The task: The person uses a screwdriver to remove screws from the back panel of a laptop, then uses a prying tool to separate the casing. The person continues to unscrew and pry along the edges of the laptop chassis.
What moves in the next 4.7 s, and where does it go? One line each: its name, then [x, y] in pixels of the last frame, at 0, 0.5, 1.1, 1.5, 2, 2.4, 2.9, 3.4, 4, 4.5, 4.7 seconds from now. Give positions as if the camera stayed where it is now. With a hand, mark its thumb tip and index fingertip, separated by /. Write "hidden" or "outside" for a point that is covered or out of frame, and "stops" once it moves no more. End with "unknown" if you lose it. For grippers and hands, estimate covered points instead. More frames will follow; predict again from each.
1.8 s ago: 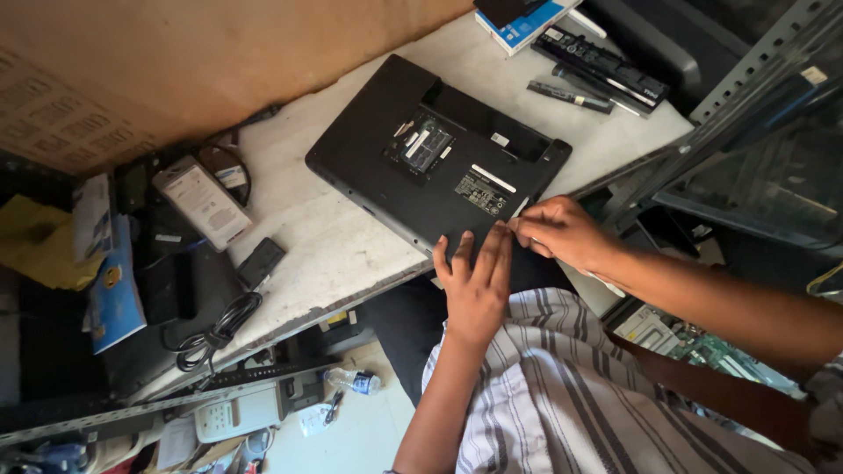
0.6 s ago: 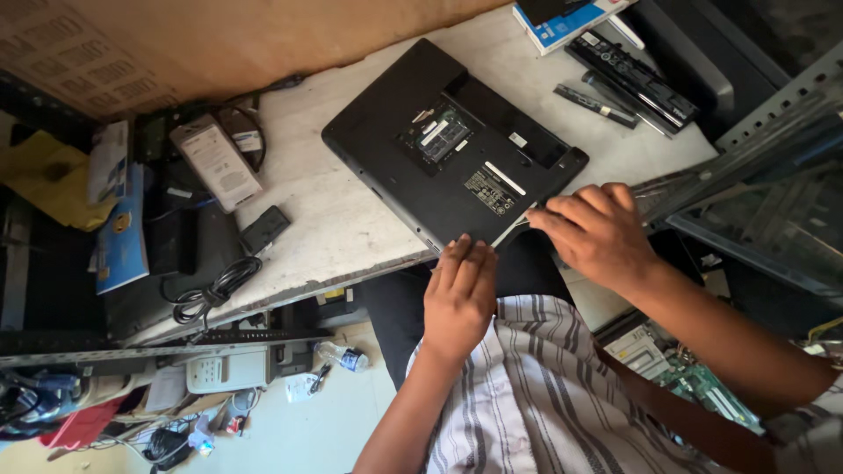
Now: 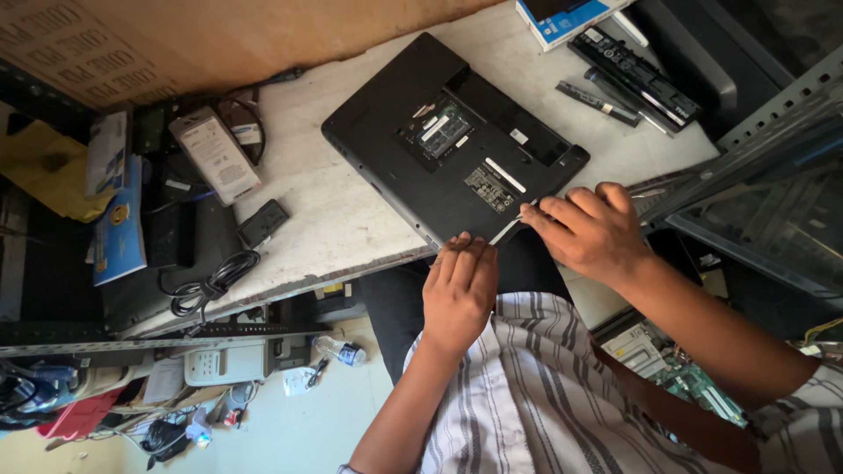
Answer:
black laptop: [454, 147] [454, 146] [452, 141] [451, 151] [446, 150] [440, 153] [439, 158] [440, 159] stops
left hand: [490, 259]/[489, 244] [491, 258]/[489, 244] [493, 260]/[479, 254] [526, 311]/[521, 301] [501, 253]/[486, 215] [492, 252]/[481, 220] [492, 253]/[482, 223] [491, 254]/[483, 222] [493, 252]/[483, 221] [494, 253]/[488, 226] [494, 254]/[489, 227]
right hand: [535, 220]/[526, 208] [533, 225]/[523, 212] [546, 221]/[543, 210] [527, 223]/[540, 220] [525, 231]/[532, 254] [519, 235]/[527, 263] [515, 228]/[518, 262] [515, 231]/[523, 258] [515, 233]/[527, 263] [518, 235]/[531, 267] [524, 238]/[529, 268]

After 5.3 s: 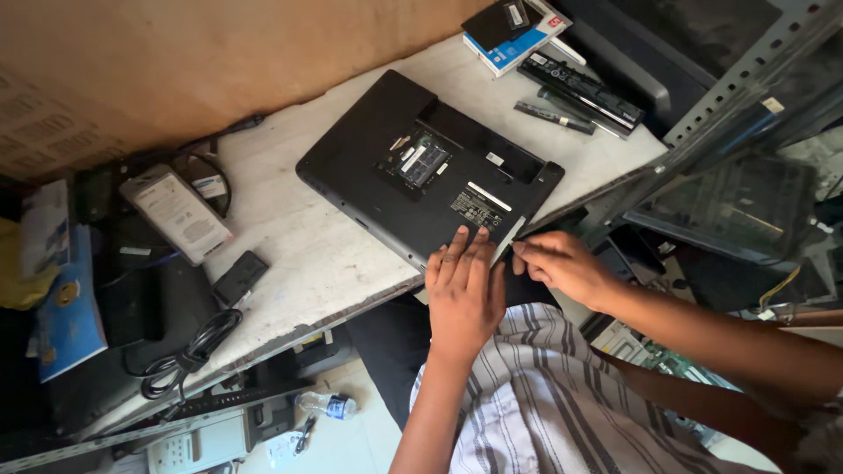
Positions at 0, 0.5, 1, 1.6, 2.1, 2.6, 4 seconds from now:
silver optical drive: [508, 241] [509, 239] [511, 236] [510, 243] [506, 243] [512, 243] [553, 288]
right hand: [518, 246]/[522, 272] [511, 240]/[517, 270] [505, 239]/[520, 266] [508, 241]/[527, 269] [510, 242]/[527, 270] [514, 245]/[532, 273] [600, 277]/[591, 287]

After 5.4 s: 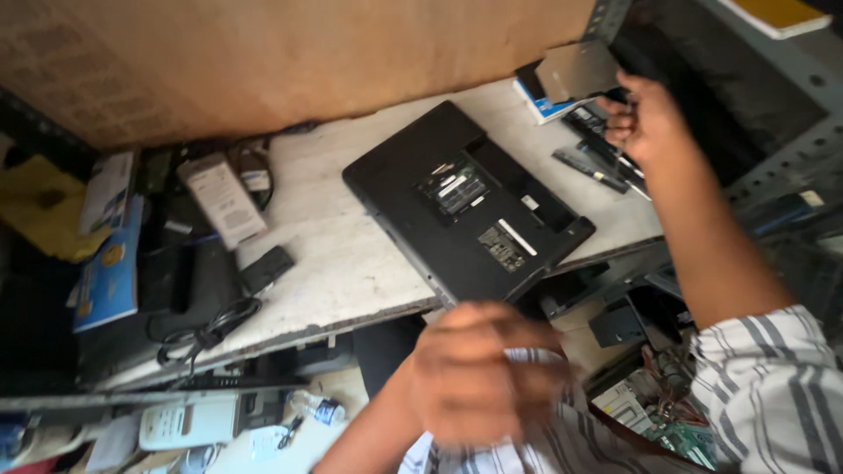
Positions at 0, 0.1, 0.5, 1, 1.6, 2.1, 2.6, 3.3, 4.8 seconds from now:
black laptop: [468, 211] [468, 211] [468, 211] [468, 211] [492, 209] [496, 212] [464, 209] [448, 206] [434, 205]
silver optical drive: [580, 71] [576, 68] [593, 59] stops
thin metal screwdriver: hidden [619, 161] [597, 158] [566, 153] [525, 146] [500, 164] [512, 132] hidden [540, 117]
left hand: [537, 405]/[541, 395] [548, 460]/[554, 445] [556, 400]/[571, 385] [579, 298]/[605, 275] [415, 138]/[395, 127] [407, 151]/[382, 156] [452, 281]/[436, 199] [479, 293]/[456, 229] [408, 258]/[353, 197]
right hand: [620, 75]/[624, 89] [614, 77]/[619, 86] [558, 132]/[560, 127] [489, 115]/[490, 106] [529, 194]/[542, 172] [491, 177]/[505, 166] [497, 162]/[524, 139] [458, 152]/[480, 138] [554, 170]/[547, 120]

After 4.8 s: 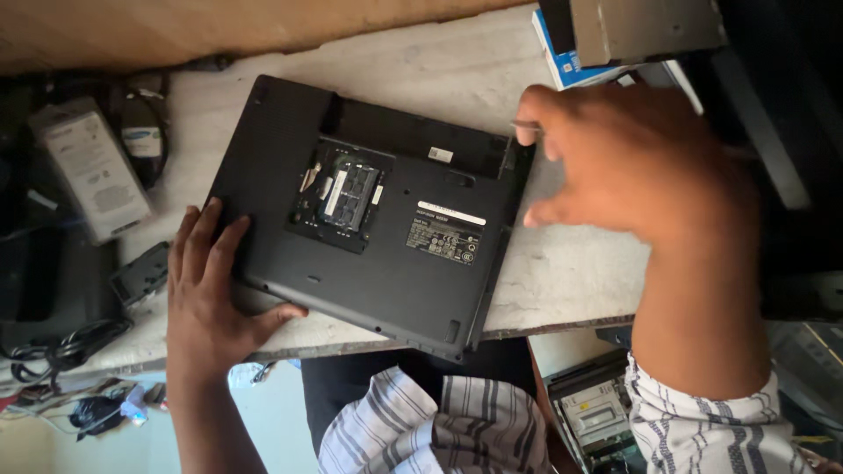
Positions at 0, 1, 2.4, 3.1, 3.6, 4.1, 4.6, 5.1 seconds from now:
black laptop: [373, 217] [359, 218] [361, 211] [364, 215] [323, 233] [348, 241] [348, 241] [377, 231]
thin metal screwdriver: [529, 126] [500, 213] [547, 239] [568, 242] [346, 258] [138, 274] [339, 258] [542, 242]
left hand: [314, 308]/[242, 218] [316, 302]/[245, 220] [320, 301]/[247, 223] [319, 304]/[250, 224] [291, 316]/[262, 303] [290, 330]/[270, 359] [245, 312]/[214, 297] [276, 283]/[199, 254]
right hand: [533, 214]/[540, 134] [518, 224]/[509, 200] [536, 222]/[534, 217] [543, 229]/[554, 218] [369, 257]/[363, 235] [153, 289]/[143, 268] [411, 139]/[416, 125] [515, 256]/[543, 241]

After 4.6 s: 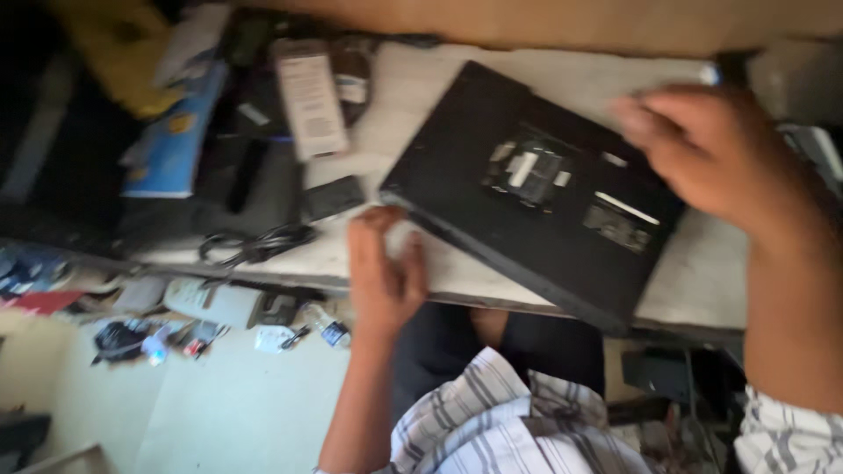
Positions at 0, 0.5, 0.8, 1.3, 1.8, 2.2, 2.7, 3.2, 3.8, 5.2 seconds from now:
black laptop: [537, 195] [547, 199] [548, 177] [549, 184] [556, 193] [556, 188] [564, 193] [565, 192] [558, 188] [554, 189]
thin metal screwdriver: [497, 217] [673, 250] [686, 181] [675, 246] [692, 246] stops
small black slot card: hidden hidden hidden hidden hidden hidden hidden hidden [537, 323] [315, 196]
left hand: [413, 238]/[400, 215] [434, 225]/[386, 179] [424, 239]/[397, 204] [460, 264]/[409, 213] [520, 282]/[497, 224] [527, 276]/[512, 223] [527, 298]/[534, 274] [514, 301]/[534, 280] [514, 350]/[528, 336] [334, 223]/[334, 204]
right hand: [622, 125]/[617, 118] [651, 255]/[668, 253] [650, 195]/[674, 185] [624, 303]/[685, 239] [627, 291]/[691, 225] [621, 291]/[685, 224] [624, 290]/[691, 227] [622, 291]/[691, 229] [622, 292]/[692, 229] [627, 291]/[697, 235]

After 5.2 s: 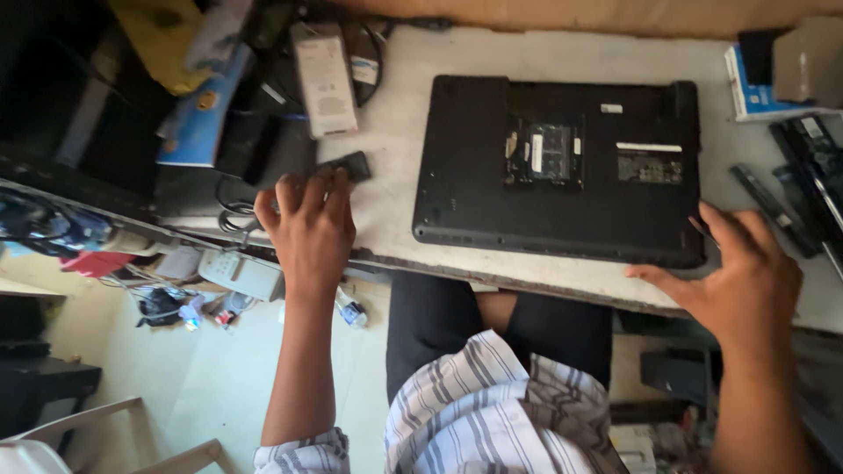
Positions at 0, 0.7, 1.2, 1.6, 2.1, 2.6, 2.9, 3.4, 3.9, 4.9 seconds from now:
black laptop: [560, 169] [555, 169] [566, 168] [575, 159] [600, 78] [582, 53] [585, 58] [592, 127] [590, 132] [546, 184]
thin metal screwdriver: [698, 225] [695, 237] hidden hidden hidden hidden [755, 109] hidden hidden [719, 161]
left hand: [345, 200]/[345, 182] [449, 253]/[408, 216] [439, 236]/[392, 200] [437, 171]/[383, 141] [440, 61]/[389, 40] [442, 0]/outside [435, 38]/[395, 18] [439, 118]/[394, 95] [457, 154]/[409, 123] [429, 167]/[410, 171]
right hand: [634, 271]/[707, 212] [629, 268]/[701, 218] [664, 260]/[745, 215] [699, 195]/[771, 169] [754, 84]/[824, 74] [832, 12]/[825, 17] [822, 62]/[821, 63] outside unknown

